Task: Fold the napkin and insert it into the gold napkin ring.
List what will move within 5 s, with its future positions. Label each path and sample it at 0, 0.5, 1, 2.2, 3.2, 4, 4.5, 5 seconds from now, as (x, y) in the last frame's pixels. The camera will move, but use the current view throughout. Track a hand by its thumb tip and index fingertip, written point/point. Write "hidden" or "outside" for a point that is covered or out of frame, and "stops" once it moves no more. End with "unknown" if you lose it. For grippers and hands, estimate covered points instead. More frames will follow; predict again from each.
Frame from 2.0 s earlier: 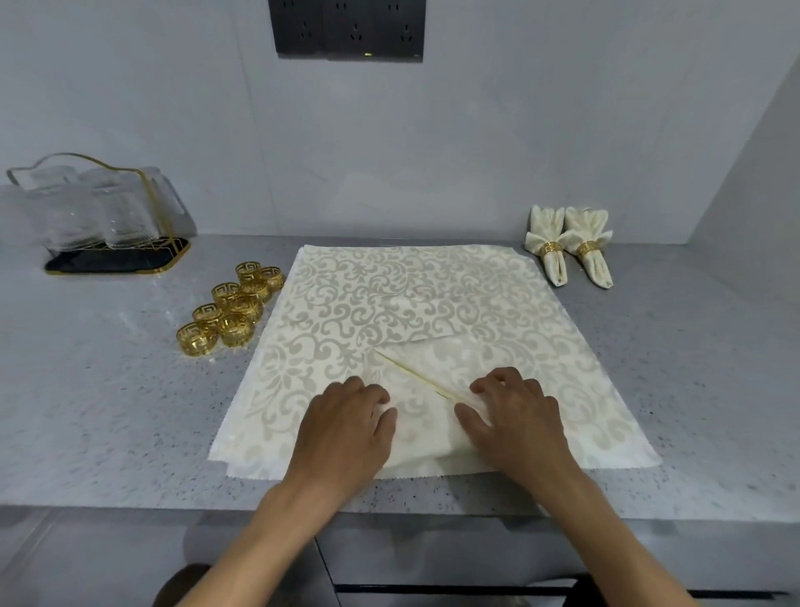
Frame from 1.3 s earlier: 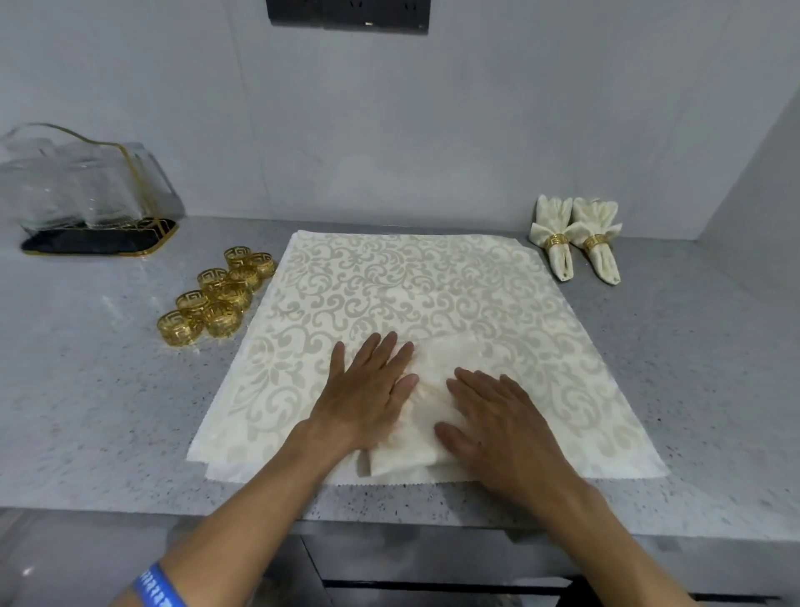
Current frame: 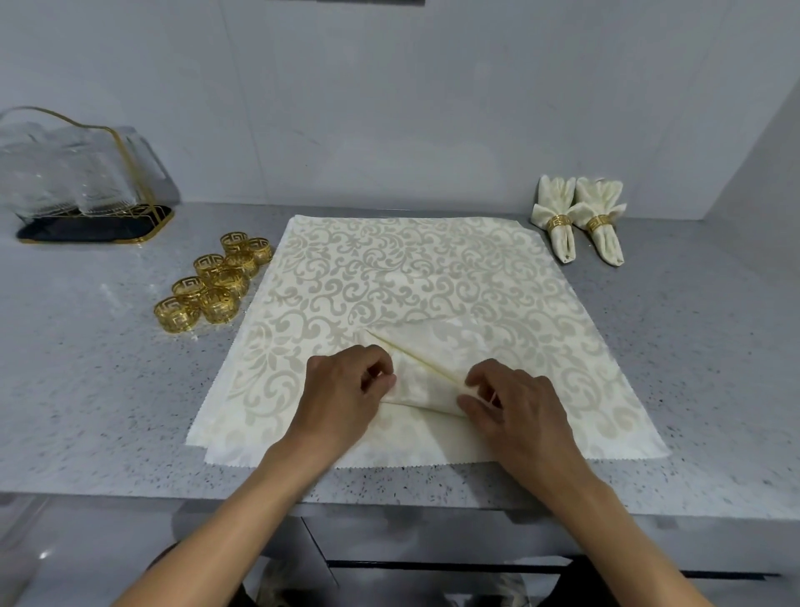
cream patterned cloth napkin: (425, 372) (421, 393) (445, 434) (427, 419) (430, 421) (420, 413) (425, 407) (419, 399)
left hand: (392, 376)/(390, 380) (402, 368)/(412, 374) (434, 415)/(414, 384) (430, 419)/(437, 413) (406, 402)/(415, 390) (391, 442)/(410, 409) (376, 421)/(385, 421) (411, 389)/(406, 389)
right hand: (462, 395)/(467, 394) (436, 445)/(425, 423) (505, 491)/(472, 453) (394, 483)/(400, 468) (501, 406)/(485, 395) (454, 413)/(438, 408) (474, 422)/(466, 411) (472, 364)/(464, 335)

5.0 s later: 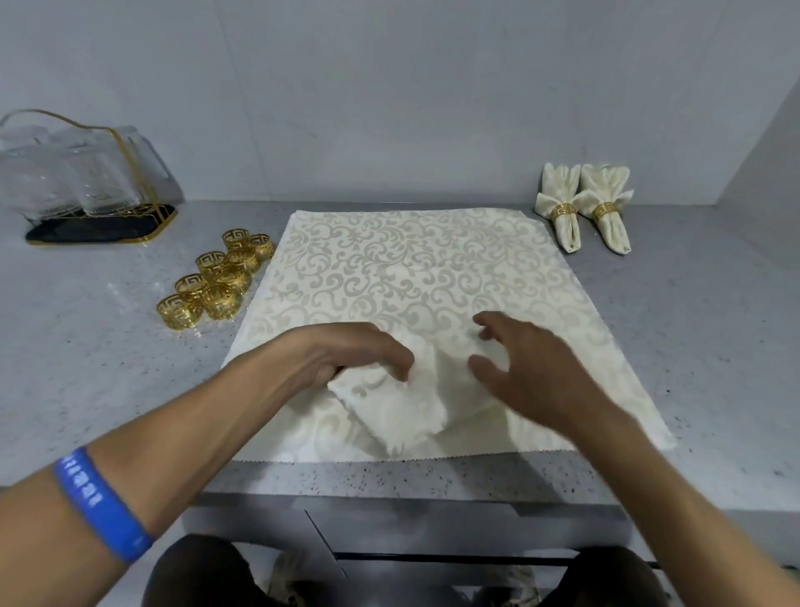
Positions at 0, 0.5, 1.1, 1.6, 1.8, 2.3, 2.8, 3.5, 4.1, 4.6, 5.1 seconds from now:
cream patterned cloth napkin: (419, 392) (437, 403) (444, 401) (437, 391) (440, 369) (447, 370) (411, 371) (415, 368) (448, 381) (433, 376) (450, 372)
gold napkin ring: (221, 302) (221, 302) (221, 302) (221, 302) (221, 302) (221, 302) (221, 302) (217, 299) (452, 344) (458, 346) (472, 335)
left hand: (409, 382)/(406, 382) (435, 399)/(437, 349) (446, 429)/(432, 362) (411, 394)/(416, 392) (407, 369)/(391, 370) (407, 360)/(420, 352) (401, 356)/(411, 351) (208, 307)/(205, 301) (432, 358)/(437, 354) (422, 383)/(433, 347) (400, 376)/(421, 360)
right hand: (471, 356)/(464, 327) (454, 387)/(451, 342) (470, 423)/(460, 398) (482, 393)/(456, 387) (493, 372)/(479, 355) (509, 372)/(504, 375) (435, 399)/(423, 372) (429, 407)/(416, 377) (436, 407)/(414, 394) (461, 362)/(463, 361) (480, 345)/(478, 344)

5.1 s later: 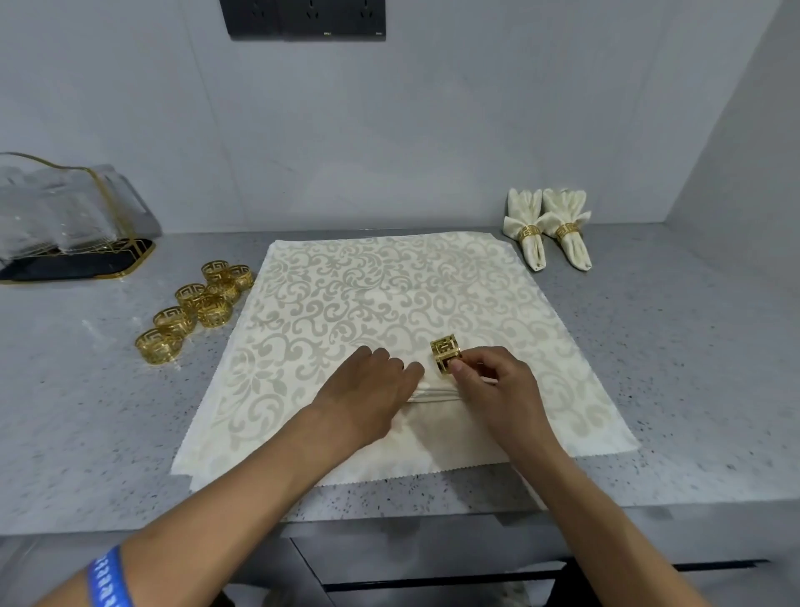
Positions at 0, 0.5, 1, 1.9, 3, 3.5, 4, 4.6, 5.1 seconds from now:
cream patterned cloth napkin: (429, 390) (431, 378) (423, 378) (430, 415) (415, 377) (417, 400) (413, 389) (413, 401) (421, 408)
gold napkin ring: (446, 354) (524, 374) (496, 387) (452, 415) hidden hidden (414, 392) (409, 389) (419, 394)
left hand: (380, 398)/(400, 381) (401, 369)/(406, 362) (386, 372)/(414, 371) (404, 438)/(411, 418) (407, 400)/(433, 399) (400, 398)/(430, 388) (382, 401)/(399, 355) (386, 371)/(392, 357) (400, 407)/(388, 391)
right hand: (455, 363)/(452, 363) (534, 364)/(525, 372) (507, 389)/(507, 371) (472, 435)/(466, 389) (453, 419)/(454, 427) (444, 432)/(448, 442) (425, 437)/(436, 439) (427, 371)/(425, 352) (434, 414)/(450, 393)

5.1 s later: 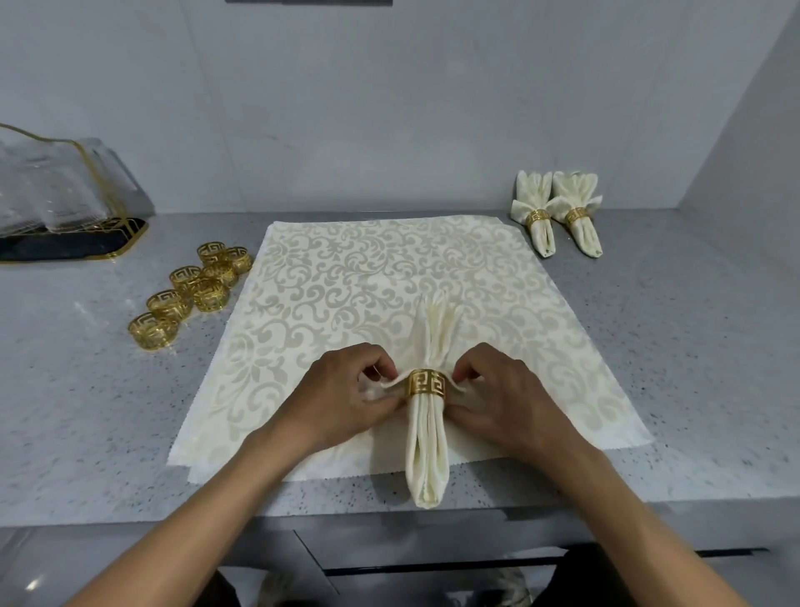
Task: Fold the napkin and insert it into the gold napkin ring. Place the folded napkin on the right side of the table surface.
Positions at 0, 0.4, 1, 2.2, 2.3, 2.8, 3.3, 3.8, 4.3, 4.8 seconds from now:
cream patterned cloth napkin: (428, 398) (422, 394) (437, 386) (577, 255) (606, 233) (619, 215) (622, 210) (620, 217) stops
gold napkin ring: (426, 384) (424, 383) (433, 377) (579, 260) (607, 239) (619, 219) stops
left hand: (406, 397)/(394, 380) (408, 396)/(407, 379) (377, 317)/(388, 298) (492, 313)/(497, 308) (510, 292)/(511, 287) (513, 287)/(517, 287) (511, 288)/(512, 288) (406, 441)/(393, 422) (400, 365)/(382, 366) (308, 372)/(319, 378)
right hand: (441, 405)/(458, 384) (434, 408)/(457, 386) (480, 307)/(459, 276) (590, 270)/(612, 296) (624, 246)/(641, 268) (628, 224)/(634, 229) (608, 242)/(616, 246) (475, 405)/(483, 402) (504, 380)/(482, 352) (555, 363)/(538, 369)

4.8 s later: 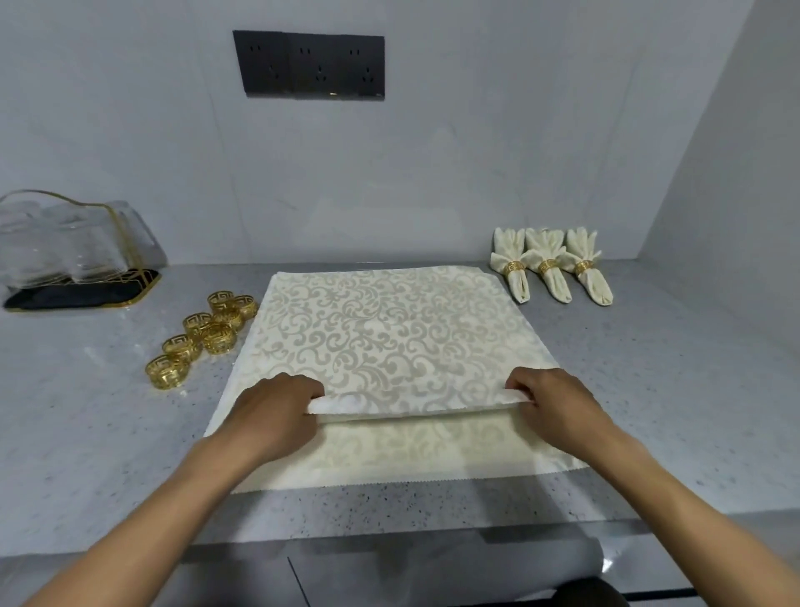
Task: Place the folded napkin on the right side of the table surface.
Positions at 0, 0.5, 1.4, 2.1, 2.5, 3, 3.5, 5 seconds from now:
cream patterned cloth napkin: (385, 344) (417, 486) (405, 415) (404, 419) (400, 413) (397, 400) (398, 394) (437, 398)
left hand: (311, 406)/(321, 412) (265, 468)/(262, 463) (282, 375)/(284, 363) (267, 350)/(268, 347) (273, 347)/(274, 339) (334, 443)/(319, 406) (323, 460)/(300, 418) (346, 374)/(335, 355)
right hand: (529, 396)/(515, 402) (560, 444)/(555, 448) (499, 359)/(486, 344) (498, 335)/(500, 334) (498, 334)/(504, 326) (404, 447)/(401, 432) (510, 431)/(522, 396) (365, 349)/(364, 360)

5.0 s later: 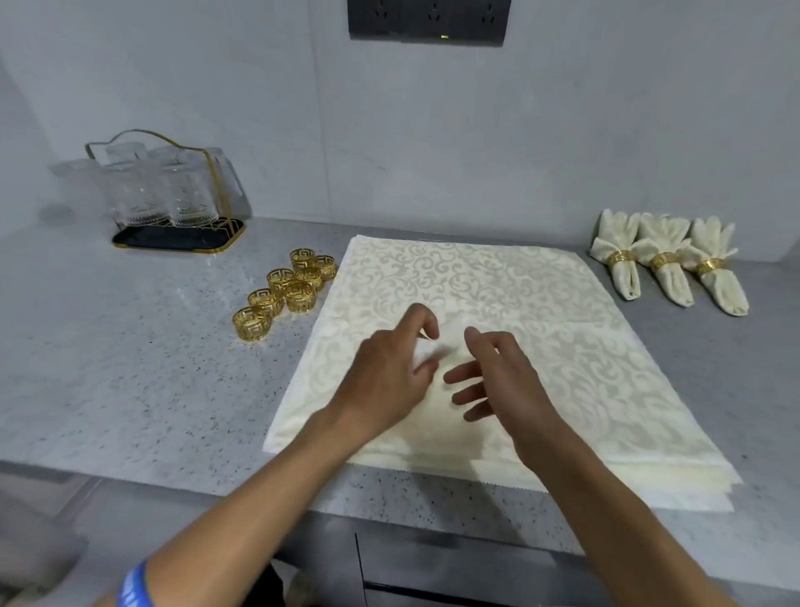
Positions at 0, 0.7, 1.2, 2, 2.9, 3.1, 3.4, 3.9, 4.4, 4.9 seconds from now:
cream patterned cloth napkin: (512, 390) (514, 393) (513, 395) (505, 392) (486, 392) (491, 392) (498, 392) (490, 395) (485, 393) (483, 396)
left hand: (441, 357)/(433, 335) (297, 439)/(307, 423) (294, 460)/(313, 449) (384, 399)/(389, 378) (434, 409)/(424, 358) (434, 406)/(424, 357) (434, 408)/(425, 360) (492, 466)/(492, 404) (473, 463)/(492, 457) (471, 471)/(491, 465)
right hand: (466, 333)/(461, 344) (463, 397)/(461, 379) (462, 409)/(463, 393) (467, 419)/(464, 410) (569, 342)/(560, 319) (605, 352)/(607, 334) (621, 354)/(656, 354) (560, 451)/(551, 440) (612, 416)/(615, 414) (485, 351)/(499, 323)

